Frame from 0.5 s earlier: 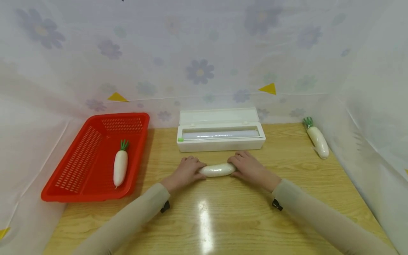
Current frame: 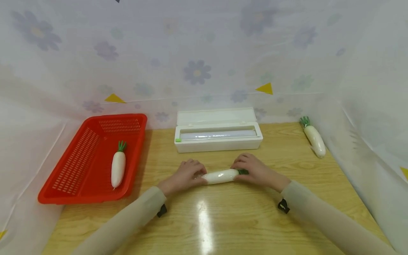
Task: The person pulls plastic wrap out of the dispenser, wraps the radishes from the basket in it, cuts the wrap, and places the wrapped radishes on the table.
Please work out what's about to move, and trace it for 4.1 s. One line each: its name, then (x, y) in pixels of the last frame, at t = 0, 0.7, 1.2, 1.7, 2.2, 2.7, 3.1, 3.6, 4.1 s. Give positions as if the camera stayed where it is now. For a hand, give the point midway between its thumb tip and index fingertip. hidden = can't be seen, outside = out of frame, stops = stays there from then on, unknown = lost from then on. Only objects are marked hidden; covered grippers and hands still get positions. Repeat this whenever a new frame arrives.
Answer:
white radish with green top: (222, 176) (220, 169) (220, 166) (222, 172) (221, 169) stops
left hand: (209, 179) (208, 170) (208, 170) (206, 174) (198, 171) (204, 167) (202, 166) (206, 164) (212, 165)
right hand: (234, 175) (233, 165) (232, 166) (232, 170) (228, 167) stops

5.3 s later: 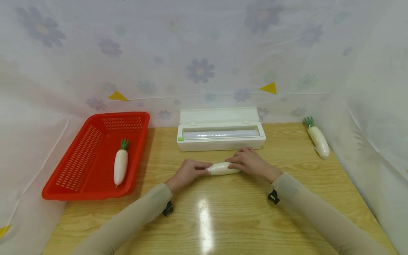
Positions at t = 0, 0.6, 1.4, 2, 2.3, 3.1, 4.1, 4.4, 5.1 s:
right hand: (229, 164) (229, 165) (249, 165) (255, 167) (254, 165) (254, 162) (252, 159) (253, 158) (247, 163)

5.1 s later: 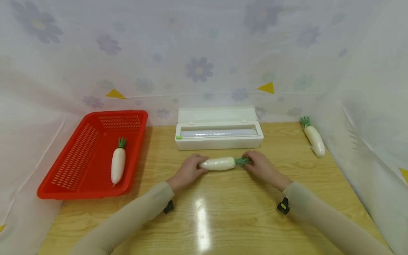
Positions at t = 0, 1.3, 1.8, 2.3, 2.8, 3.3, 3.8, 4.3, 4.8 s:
white radish with green top: (222, 164) (224, 175) (227, 182) (230, 181) (232, 181) (234, 180) (244, 169) (288, 138) (296, 135)
left hand: (210, 164) (212, 182) (224, 197) (223, 197) (201, 181) (195, 170) (188, 164) (183, 163) (181, 164)
right hand: (245, 162) (250, 160) (238, 178) (231, 185) (233, 184) (236, 185) (250, 175) (290, 146) (298, 143)

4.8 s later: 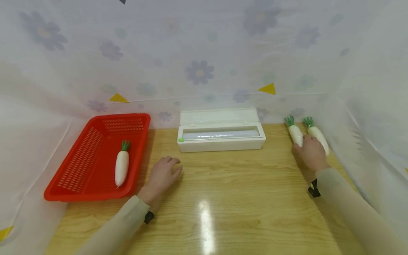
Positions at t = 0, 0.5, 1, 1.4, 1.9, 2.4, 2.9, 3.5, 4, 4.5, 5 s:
white radish with green top: (296, 135) (294, 136) (292, 137) (290, 137) (289, 131) (289, 131) (289, 131) (289, 131) (289, 131) (289, 131) hidden
left hand: (183, 166) (183, 166) (183, 167) (185, 163) (189, 146) (190, 140) (190, 139) (190, 135) (190, 132) (188, 129) (187, 124)
right hand: (301, 144) (300, 141) (298, 141) (297, 136) (276, 128) (255, 134) (253, 135) (252, 133) (253, 131) (254, 127) (257, 121)

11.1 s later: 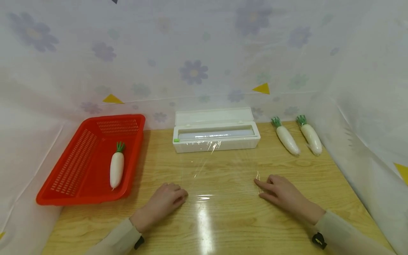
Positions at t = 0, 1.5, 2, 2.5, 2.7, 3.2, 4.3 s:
white radish with green top: (117, 168) hidden (114, 162) (115, 161) (114, 162) (108, 143) (173, 149)

